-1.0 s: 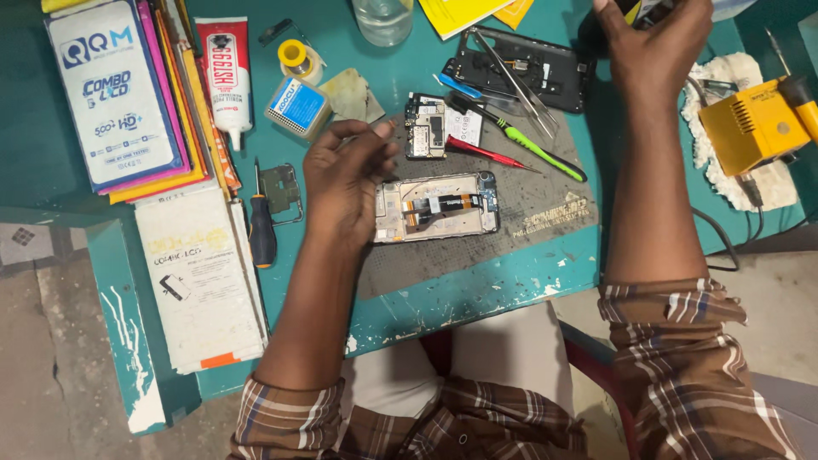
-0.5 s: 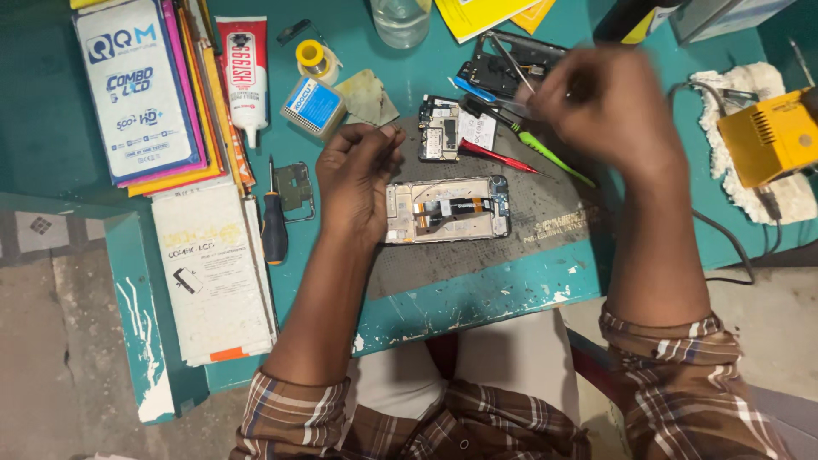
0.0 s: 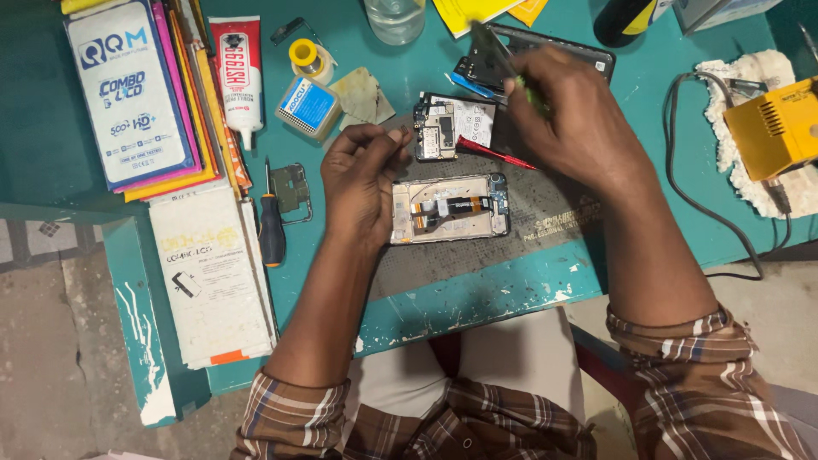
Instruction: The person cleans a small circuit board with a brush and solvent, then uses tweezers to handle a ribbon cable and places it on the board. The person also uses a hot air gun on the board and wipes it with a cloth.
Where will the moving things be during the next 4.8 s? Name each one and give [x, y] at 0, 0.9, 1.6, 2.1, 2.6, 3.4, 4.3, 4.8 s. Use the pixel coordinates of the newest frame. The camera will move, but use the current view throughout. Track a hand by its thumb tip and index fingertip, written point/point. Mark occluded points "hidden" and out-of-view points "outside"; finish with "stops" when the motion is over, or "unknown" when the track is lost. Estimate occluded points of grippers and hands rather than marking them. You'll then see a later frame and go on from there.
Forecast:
green-handled brush with black bristles: [521, 84] [419, 133] [424, 134] [420, 122] [418, 128] stops
left hand: [393, 136]/[380, 130] [386, 136]/[368, 131] [389, 131]/[368, 128] [393, 132]/[372, 128] [390, 131]/[369, 126] [391, 132]/[366, 122] [393, 138]/[370, 128] [387, 134]/[366, 120]
right hand: [511, 96]/[513, 77] [430, 153]/[412, 128] [440, 148]/[440, 151] [428, 143]/[430, 143] [429, 144]/[431, 145] [429, 148]/[432, 150] stops

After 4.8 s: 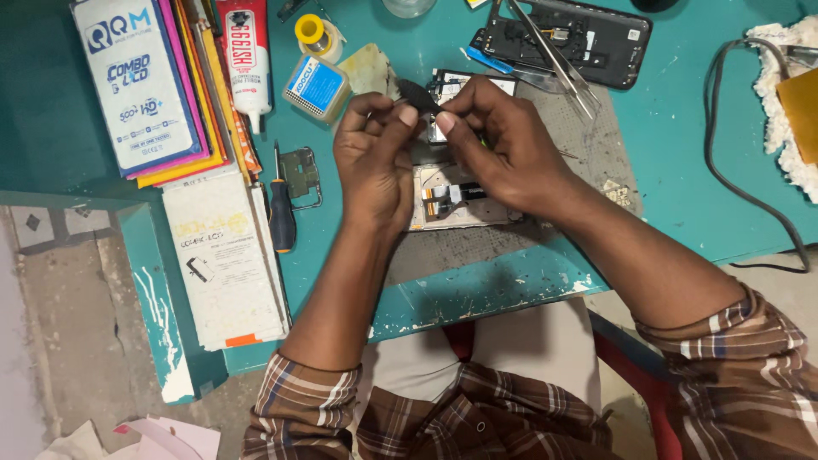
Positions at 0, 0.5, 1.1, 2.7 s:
green-handled brush with black bristles: [431, 107] [433, 122] [549, 18] [563, 117]
left hand: [401, 113]/[379, 99] [386, 109]/[359, 91] [388, 106]/[358, 86] [400, 103]/[397, 93]
right hand: [444, 127]/[451, 132] [443, 133]/[452, 138] [545, 25]/[546, 38] unknown

